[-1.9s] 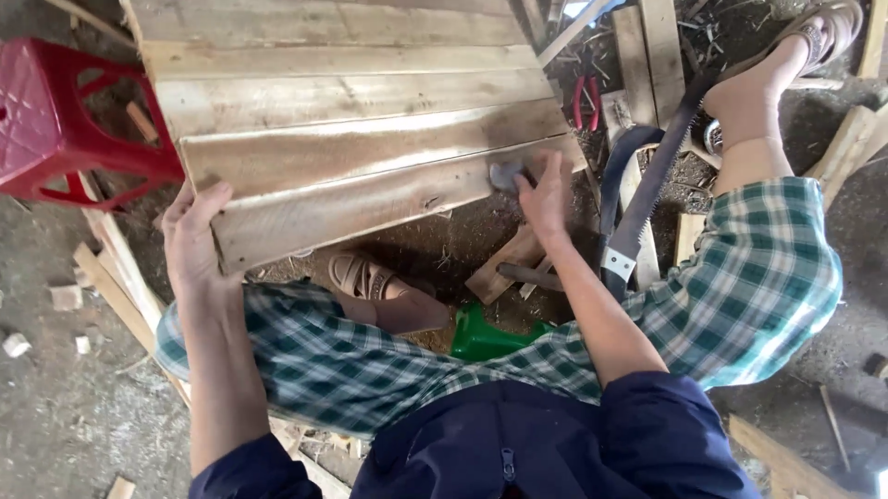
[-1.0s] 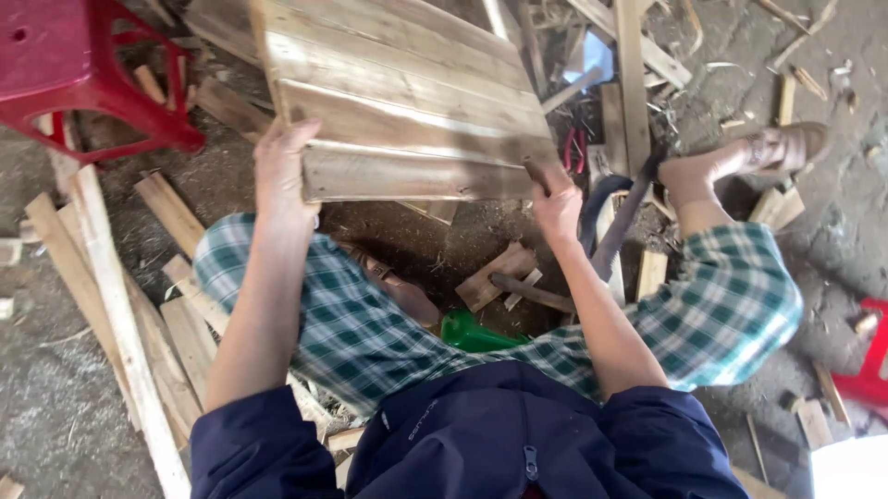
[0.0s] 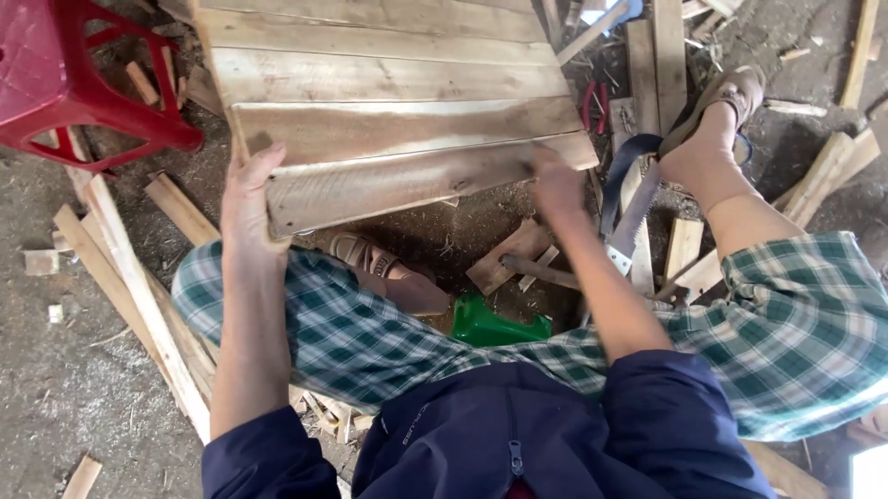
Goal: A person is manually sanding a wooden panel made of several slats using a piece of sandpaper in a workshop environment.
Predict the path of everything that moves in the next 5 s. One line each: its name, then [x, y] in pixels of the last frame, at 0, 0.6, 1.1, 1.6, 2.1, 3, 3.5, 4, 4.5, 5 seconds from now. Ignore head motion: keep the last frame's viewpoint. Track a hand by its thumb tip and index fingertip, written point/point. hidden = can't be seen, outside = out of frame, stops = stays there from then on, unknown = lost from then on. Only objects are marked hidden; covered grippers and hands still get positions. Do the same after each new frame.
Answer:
wooden slat panel: [395, 76] [391, 67] [398, 71] [397, 69] [392, 72] [386, 53] [387, 55] [389, 65] [384, 62] [381, 54]
piece of sandpaper: [536, 164] [494, 134] [494, 133] [492, 136] [480, 146] [561, 111] [564, 144] [558, 134] [535, 152] [559, 138]
left hand: [282, 153]/[257, 120] [285, 135]/[261, 117] [281, 138]/[268, 109] [282, 137]/[264, 105] [262, 140]/[251, 127] [253, 136]/[235, 129] [260, 138]/[233, 133] [256, 142]/[239, 137] [254, 143]/[239, 145] [245, 136]/[224, 137]
right hand: [539, 175]/[526, 157] [505, 161]/[483, 132] [507, 154]/[486, 125] [506, 164]/[486, 131] [484, 168]/[463, 139] [563, 128]/[560, 132] [550, 159]/[551, 140] [560, 143]/[550, 134] [547, 172]/[531, 153] [564, 150]/[554, 138]

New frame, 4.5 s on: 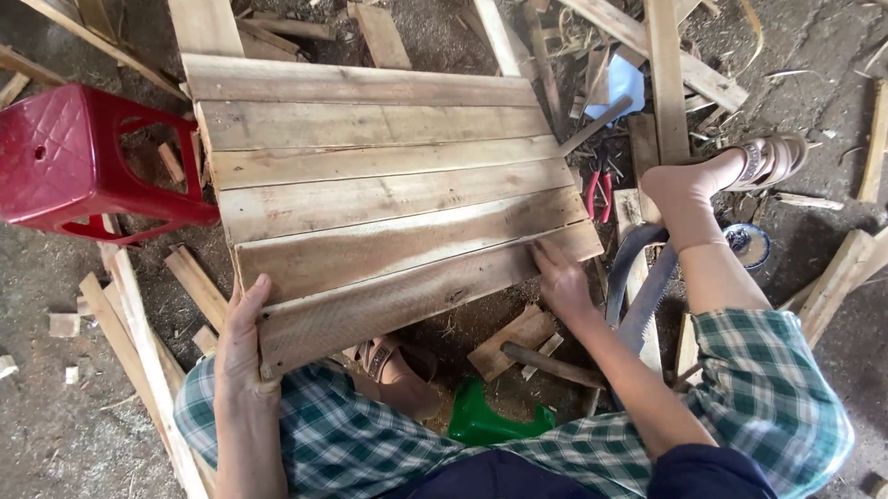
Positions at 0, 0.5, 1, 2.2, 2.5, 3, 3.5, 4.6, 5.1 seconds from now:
piece of sandpaper: [536, 249] [559, 235] [576, 230] [592, 232] [589, 237] [586, 230] [580, 229] stops
right hand: [547, 269]/[531, 251] [563, 247]/[554, 234] [576, 243]/[570, 232] [592, 242]/[587, 225] [589, 250]/[590, 249] [588, 237]/[588, 236] [583, 236]/[580, 237] stops

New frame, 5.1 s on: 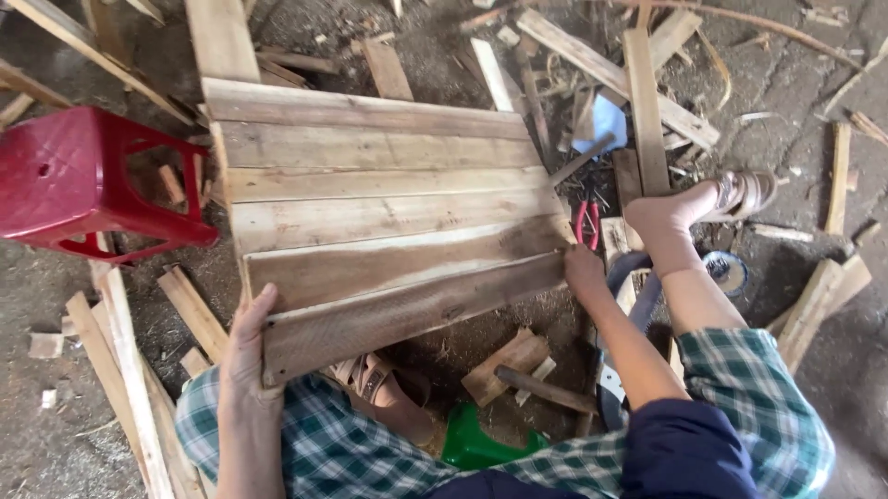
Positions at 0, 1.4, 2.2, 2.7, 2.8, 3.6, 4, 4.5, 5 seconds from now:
piece of sandpaper: [570, 251] [571, 274] [558, 292] [564, 288] [537, 304] [528, 306] [532, 304] [522, 313] [525, 305]
left hand: [271, 289]/[264, 273] [268, 309]/[265, 285] [270, 309]/[274, 293] [274, 306]/[278, 287] [274, 305]/[277, 284] [270, 309]/[275, 287] stops
right hand: [576, 259]/[575, 259] [571, 293]/[567, 267] [560, 299]/[560, 279] [573, 306]/[566, 279] [550, 312]/[535, 289] [533, 306]/[526, 292] [533, 303]/[526, 297] [528, 316]/[521, 302] [520, 338]/[516, 296]

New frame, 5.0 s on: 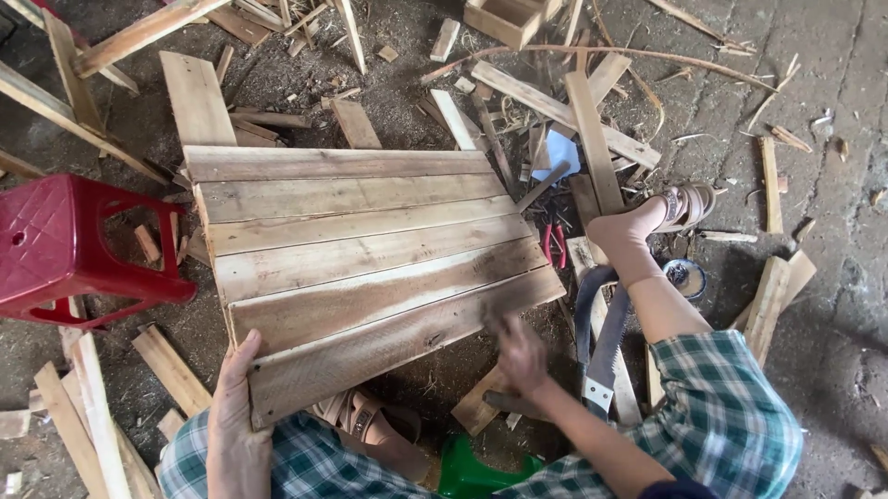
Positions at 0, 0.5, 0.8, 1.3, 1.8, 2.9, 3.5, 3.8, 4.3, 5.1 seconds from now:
wooden slat panel: [375, 247] [374, 246] [373, 251] [367, 245] [369, 245] [373, 251] [368, 252] [361, 256] [356, 257] [370, 253]
piece of sandpaper: [498, 322] [520, 305] [524, 285] [529, 249] [543, 272] [511, 280] [437, 303] [445, 301] [552, 368] hidden
right hand: [496, 354]/[489, 314] [507, 316]/[514, 287] [519, 290]/[525, 276] [527, 257]/[542, 243] [554, 273]/[545, 252] [505, 278]/[498, 275] [426, 320]/[435, 300] [438, 321]/[439, 295] [541, 362]/[513, 366] [570, 448]/[568, 454]

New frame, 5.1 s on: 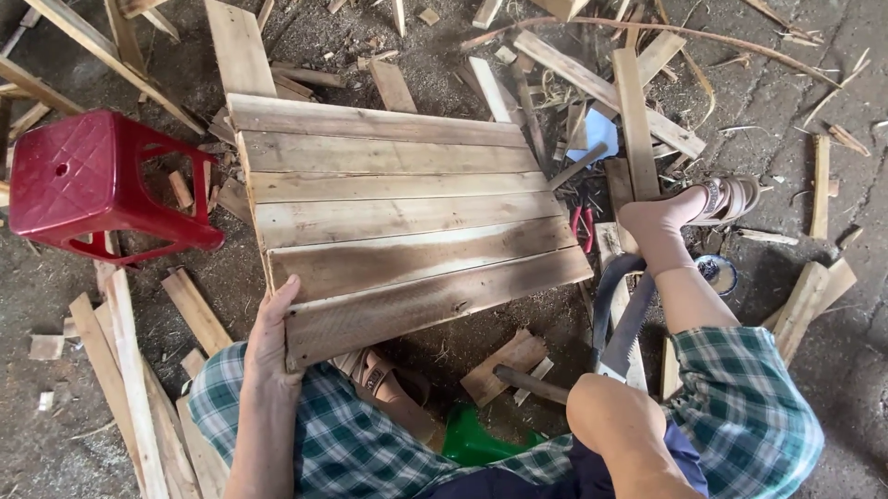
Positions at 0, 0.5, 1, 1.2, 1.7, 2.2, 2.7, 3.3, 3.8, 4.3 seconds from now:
wooden slat panel: [409, 212] [406, 212] [394, 210] [389, 206] [389, 205] [386, 205] [386, 207] [386, 213] stops
piece of sandpaper: hidden hidden [446, 244] [434, 250] [450, 242] [445, 237] [425, 234] [376, 244] [387, 246] [367, 244]
left hand: [291, 284]/[297, 273] [291, 284]/[289, 273] [254, 266]/[283, 264] [238, 268]/[286, 274] [251, 271]/[296, 278] [250, 274]/[295, 279] [254, 275]/[299, 282] [260, 270]/[304, 280] [273, 272]/[318, 282] [277, 272]/[317, 287]
right hand: [593, 420]/[590, 427] [532, 401]/[526, 404] [443, 244]/[436, 219] [423, 256]/[423, 240] [435, 242]/[437, 233] [434, 239]/[438, 234] [412, 237]/[422, 235] [364, 240]/[371, 239] [374, 245]/[381, 241] [366, 242]/[367, 240]

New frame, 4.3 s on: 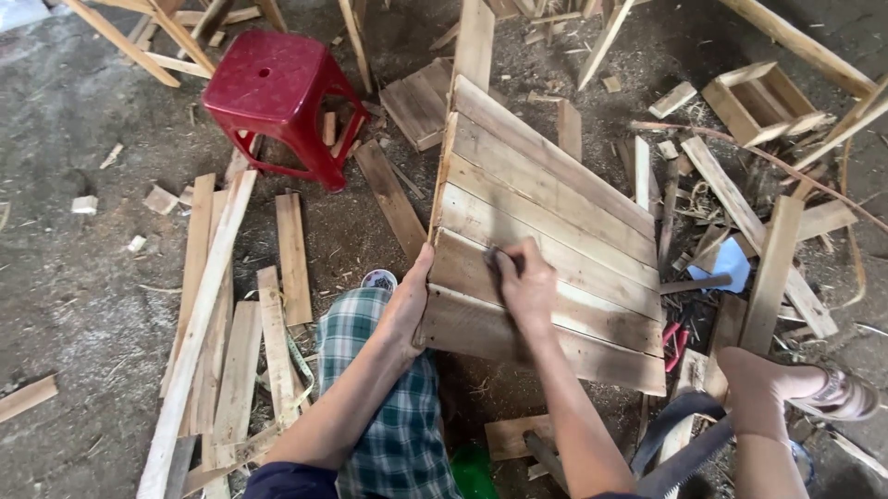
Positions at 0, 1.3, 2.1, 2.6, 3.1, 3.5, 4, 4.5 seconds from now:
wooden slat panel: [544, 249] [535, 236] [561, 246] [561, 239] [548, 247] [547, 245] [555, 243] [552, 240]
piece of sandpaper: [499, 261] [567, 282] [528, 273] [658, 319] [650, 373] [595, 350] [595, 339] [522, 316]
left hand: [424, 248]/[437, 275] [405, 243]/[427, 264] [427, 234]/[446, 252] [428, 230]/[445, 251] [413, 243]/[432, 250] [426, 244]/[435, 240] [423, 234]/[447, 239] [417, 237]/[445, 238]
right hand: [499, 259]/[502, 258] [561, 276]/[564, 283] [531, 262]/[534, 270] [672, 308]/[671, 316] [660, 365]/[662, 373] [600, 344]/[609, 326] [590, 342]/[602, 330] [534, 336]/[519, 312]

